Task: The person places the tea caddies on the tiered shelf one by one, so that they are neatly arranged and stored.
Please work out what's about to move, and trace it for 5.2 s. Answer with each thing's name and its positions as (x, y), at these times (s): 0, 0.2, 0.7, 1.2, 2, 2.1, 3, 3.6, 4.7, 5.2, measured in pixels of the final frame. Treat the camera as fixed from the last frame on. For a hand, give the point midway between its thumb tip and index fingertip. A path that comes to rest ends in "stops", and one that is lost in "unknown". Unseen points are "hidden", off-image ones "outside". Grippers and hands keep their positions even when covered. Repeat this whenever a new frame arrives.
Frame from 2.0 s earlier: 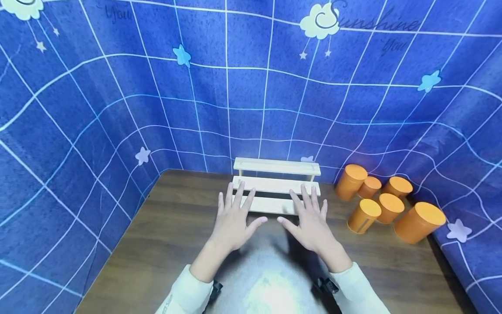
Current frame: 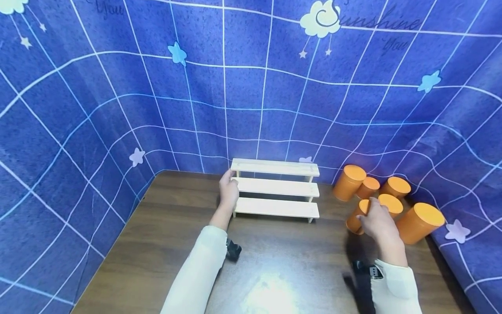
slim orange tea caddy: (358, 217) (358, 216) (345, 204) (332, 189) (309, 184) (306, 183) (286, 175) (275, 168) (262, 161) (256, 155)
right hand: (361, 207) (358, 205) (345, 192) (336, 180) (312, 181) (309, 180) (287, 174) (273, 168) (260, 155) (256, 156)

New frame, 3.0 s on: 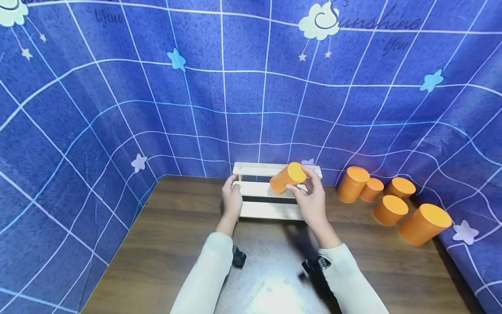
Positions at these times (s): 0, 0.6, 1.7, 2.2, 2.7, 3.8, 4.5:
slim orange tea caddy: (288, 178) (276, 172) (262, 164) (257, 158) (254, 156) stops
right hand: (289, 177) (275, 171) (261, 159) (258, 159) (254, 163) (251, 165) (259, 168)

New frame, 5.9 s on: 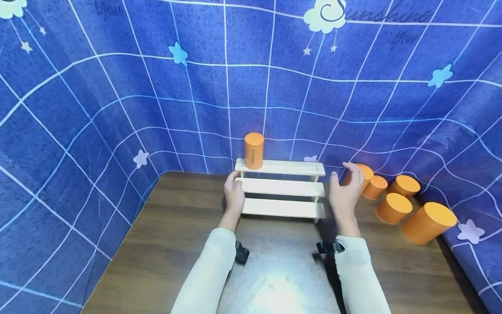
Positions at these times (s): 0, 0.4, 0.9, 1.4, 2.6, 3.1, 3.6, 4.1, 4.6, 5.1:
medium tall orange tea caddy: (363, 176) (363, 176) (357, 180) (356, 181) (360, 170) (353, 164) (341, 162) (325, 163) (310, 166) (298, 165)
right hand: (334, 169) (357, 172) (358, 179) (352, 183) (360, 170) (352, 164) (340, 163) (325, 164) (309, 167) (297, 166)

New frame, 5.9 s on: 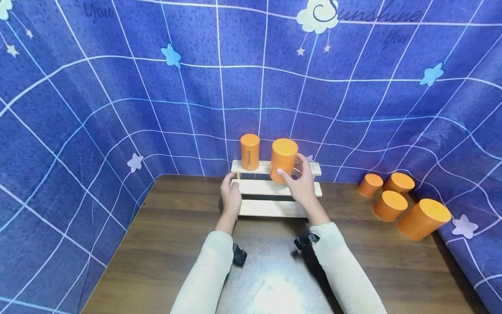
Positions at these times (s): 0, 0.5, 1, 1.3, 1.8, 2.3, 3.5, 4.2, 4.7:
medium tall orange tea caddy: (283, 160) (280, 156) (279, 154) (279, 153) (278, 151) stops

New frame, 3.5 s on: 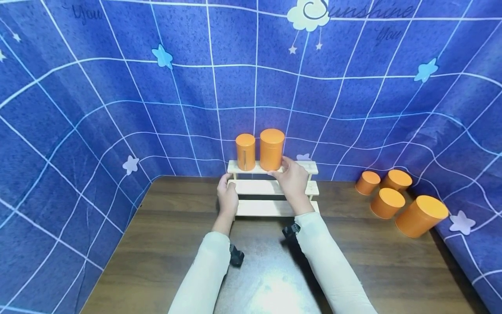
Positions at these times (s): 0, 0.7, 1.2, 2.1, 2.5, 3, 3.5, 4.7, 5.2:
right hand: (270, 164) (270, 164) (271, 164) (276, 167) (276, 170) (289, 175) (311, 178) (382, 176) (397, 184)

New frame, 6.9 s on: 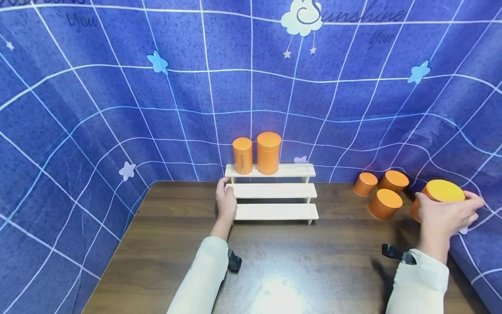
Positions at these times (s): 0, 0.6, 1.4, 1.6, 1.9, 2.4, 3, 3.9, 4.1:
large orange tea caddy: (436, 197) (427, 193) (401, 187) (400, 186) (397, 185) (387, 185) (369, 184) (340, 183) (334, 182)
right hand: (439, 189) (428, 179) (405, 171) (404, 169) (402, 167) (393, 166) (373, 164) (336, 167) (330, 167)

